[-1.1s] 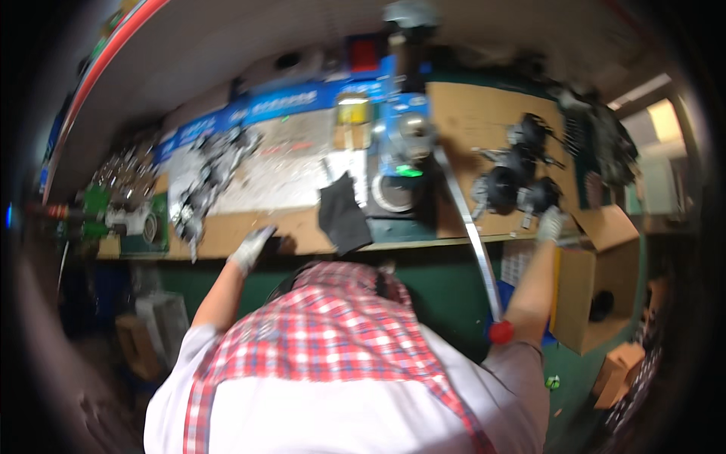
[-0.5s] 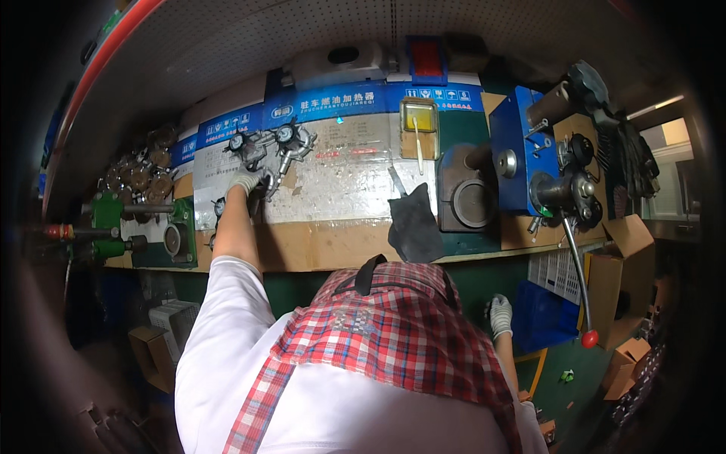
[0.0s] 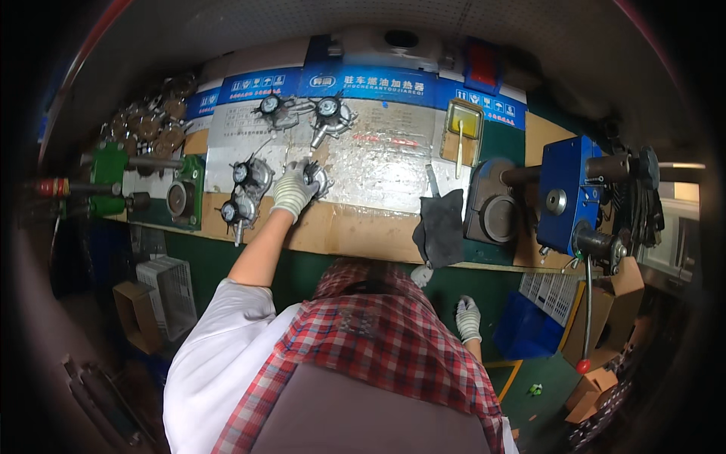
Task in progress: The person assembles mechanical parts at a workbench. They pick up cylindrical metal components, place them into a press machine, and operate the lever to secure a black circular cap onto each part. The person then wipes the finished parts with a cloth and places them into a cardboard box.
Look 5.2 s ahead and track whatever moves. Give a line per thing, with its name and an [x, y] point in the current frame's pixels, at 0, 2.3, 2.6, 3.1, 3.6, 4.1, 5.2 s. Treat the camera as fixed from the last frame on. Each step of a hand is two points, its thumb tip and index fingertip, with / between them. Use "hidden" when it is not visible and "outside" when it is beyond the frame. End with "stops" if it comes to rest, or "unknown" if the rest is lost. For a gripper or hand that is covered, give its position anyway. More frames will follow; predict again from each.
black round cap: hidden [601, 329] [601, 329] [578, 314] [583, 306] [576, 297] [625, 331]
black round cap: hidden [602, 330] [618, 317] [622, 309] [617, 306] [619, 303] [625, 324]
left hand: [316, 184]/[306, 161] [607, 322]/[604, 316] [627, 314]/[618, 313] [633, 298]/[622, 301] [628, 291]/[618, 298] [628, 288]/[621, 296] [635, 315]/[628, 318]
right hand: [462, 301]/[462, 298] [595, 331]/[594, 338] [608, 325]/[615, 319] [580, 318]/[570, 323] [583, 318]/[590, 314] [577, 301]/[577, 295] [630, 333]/[625, 333]

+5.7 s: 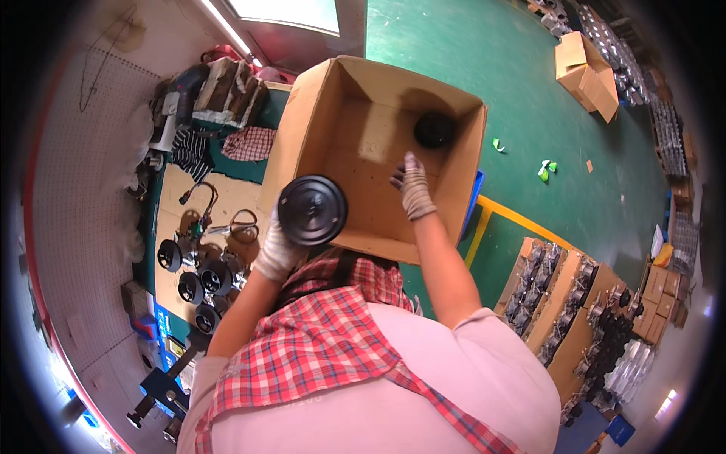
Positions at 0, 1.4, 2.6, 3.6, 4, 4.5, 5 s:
silver metal motor housing: hidden [219, 419] [219, 419] [222, 411] [220, 407] [226, 391] [206, 426]
black round cap: [312, 209] [303, 432] [226, 448] [172, 385] stops
stack of black round caps: [433, 131] [267, 388] [180, 382] stops
small pale-handled brush: hidden hidden [183, 369] [191, 344] [194, 334] [184, 364] [193, 415]
left hand: [296, 207]/[315, 195] [305, 434]/[303, 427] [235, 445]/[230, 442] [226, 409]/[220, 408] [229, 411]/[215, 405] [225, 390]/[222, 382] [204, 425]/[209, 420]
right hand: [408, 154]/[405, 157] [271, 377]/[260, 369] [183, 387]/[178, 367] [173, 366]/[170, 354] [195, 348]/[198, 342] [189, 378]/[189, 374] [190, 420]/[186, 418]

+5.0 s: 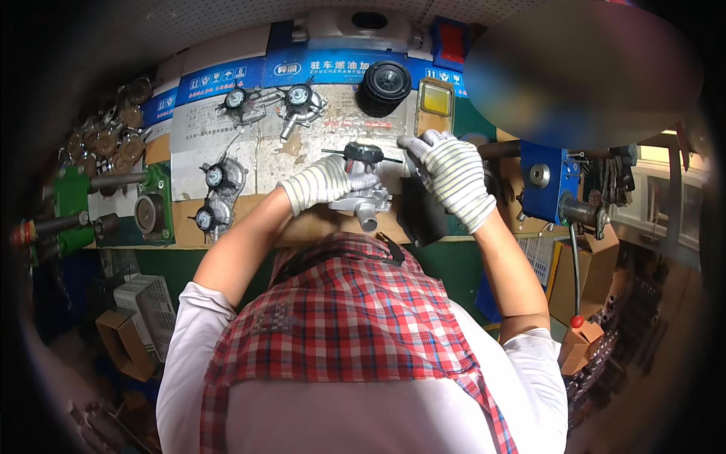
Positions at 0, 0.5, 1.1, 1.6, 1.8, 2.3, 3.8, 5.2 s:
silver metal motor housing: [363, 182] [356, 174] [261, 168] [330, 146] [352, 183] [445, 237] [480, 200] [482, 203]
black round cap: [387, 82] [387, 82] [380, 86] [403, 128] [378, 171] [459, 201] hidden hidden
small pale-handled brush: [411, 157] [400, 122] [419, 122] [432, 123] stops
steel press lever with red knob: [576, 275] [576, 275] [576, 275] [576, 275] [576, 275] [576, 275] [576, 275] [523, 222]
left hand: [376, 182]/[369, 182] [365, 176]/[358, 181] [270, 186]/[276, 168] [338, 154]/[323, 115] [362, 173]/[364, 135] [445, 238]/[440, 222] [490, 196]/[490, 154] [491, 202]/[490, 166]
right hand: [420, 158]/[409, 142] [418, 130]/[413, 136] [371, 98]/[390, 73] [441, 112]/[425, 97] [406, 148]/[404, 138] [482, 185]/[473, 184] [591, 249]/[561, 232] [511, 247]/[514, 245]

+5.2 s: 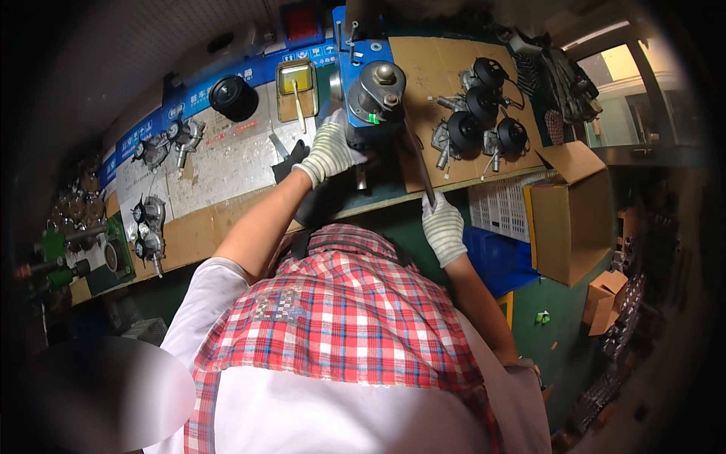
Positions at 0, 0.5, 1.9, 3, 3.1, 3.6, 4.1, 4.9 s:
silver metal motor housing: [358, 161] [360, 163] [248, 150] [188, 174] [193, 170] [228, 167] [437, 208] hidden
black round cap: hidden [362, 143] [260, 186] [214, 204] [211, 206] [250, 215] [449, 201] hidden
steel press lever with red knob: [420, 165] [409, 154] [465, 191] stops
left hand: [371, 156]/[359, 118] [370, 165]/[361, 130] [223, 176]/[239, 168] [195, 190]/[204, 154] [200, 192]/[207, 155] [226, 173]/[256, 164] [295, 182]/[315, 198] [178, 194]/[157, 191]
right hand: [425, 203]/[433, 199] [413, 184]/[418, 178] [249, 196]/[277, 160] [213, 249]/[205, 198] [214, 239]/[235, 167] [250, 247]/[278, 168] [464, 194]/[469, 200] [477, 159]/[479, 160]

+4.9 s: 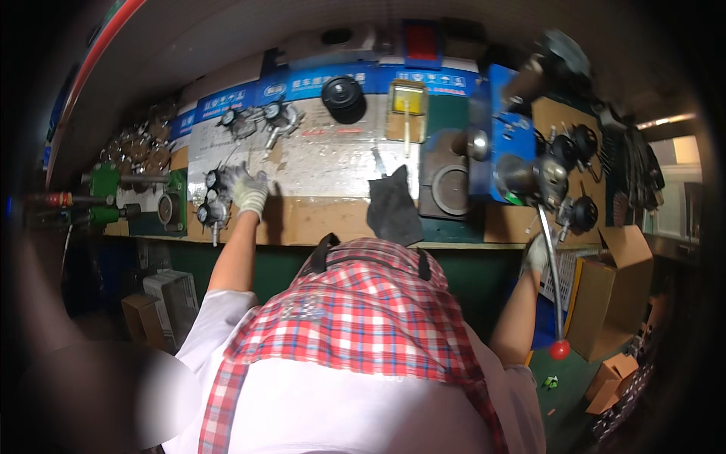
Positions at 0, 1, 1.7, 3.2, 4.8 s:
silver metal motor housing: [222, 182] [322, 208] [339, 193] [272, 177] [439, 223]
black round cap: [343, 95] [343, 95] [343, 95] [343, 95] [461, 190]
small pale-handled brush: [407, 129] [417, 120] [368, 136] [404, 106] [410, 130]
left hand: [261, 172]/[238, 161] [308, 227]/[302, 190] [340, 205]/[351, 185] [268, 170]/[288, 176] [451, 224]/[436, 206]
right hand: [550, 225]/[551, 224] [415, 131]/[427, 137] [384, 157]/[387, 146] [389, 111]/[407, 107] [480, 180]/[487, 171]

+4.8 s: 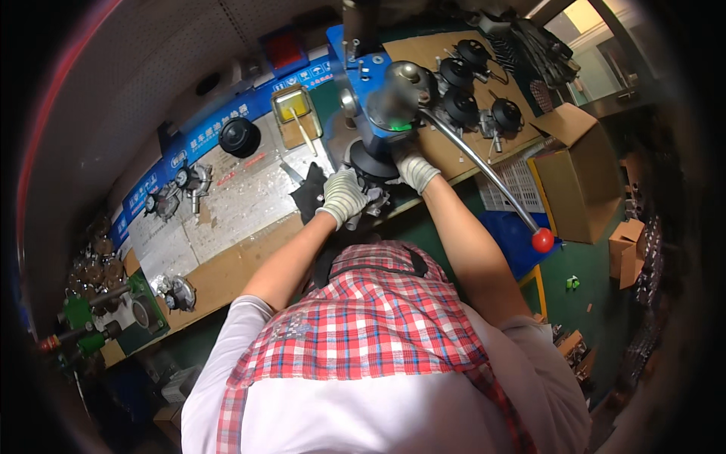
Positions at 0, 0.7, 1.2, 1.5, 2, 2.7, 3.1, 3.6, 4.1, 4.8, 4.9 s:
silver metal motor housing: [369, 199] [371, 169] [372, 150] [371, 152] [372, 152] [365, 163] [357, 173] [356, 160] [309, 215] [213, 219] [215, 215]
black round cap: [374, 159] [365, 151] hidden hidden hidden [368, 147] [362, 154] [360, 142] [314, 184] [256, 255] [258, 249]
steel press lever with red knob: [485, 170] [485, 170] [485, 170] [467, 166] [437, 159] [414, 150] [402, 144] [475, 175] [482, 178] stops
left hand: [378, 193]/[357, 185] [373, 164]/[356, 134] [381, 160]/[365, 119] [377, 156]/[361, 124] [374, 153]/[352, 119] [370, 167]/[348, 132] [339, 149]/[326, 139] [353, 138]/[344, 133] [302, 181]/[298, 171] [214, 250]/[217, 218] [217, 244]/[220, 215]
right hand: [385, 141]/[389, 129] [373, 140]/[384, 114] [376, 131]/[380, 104] [482, 192]/[484, 181] [447, 187]/[455, 188] [423, 178]/[431, 170] [412, 168]/[421, 157] [511, 208]/[481, 188] [355, 198]/[353, 194] [255, 266]/[227, 249] [256, 256]/[227, 245]

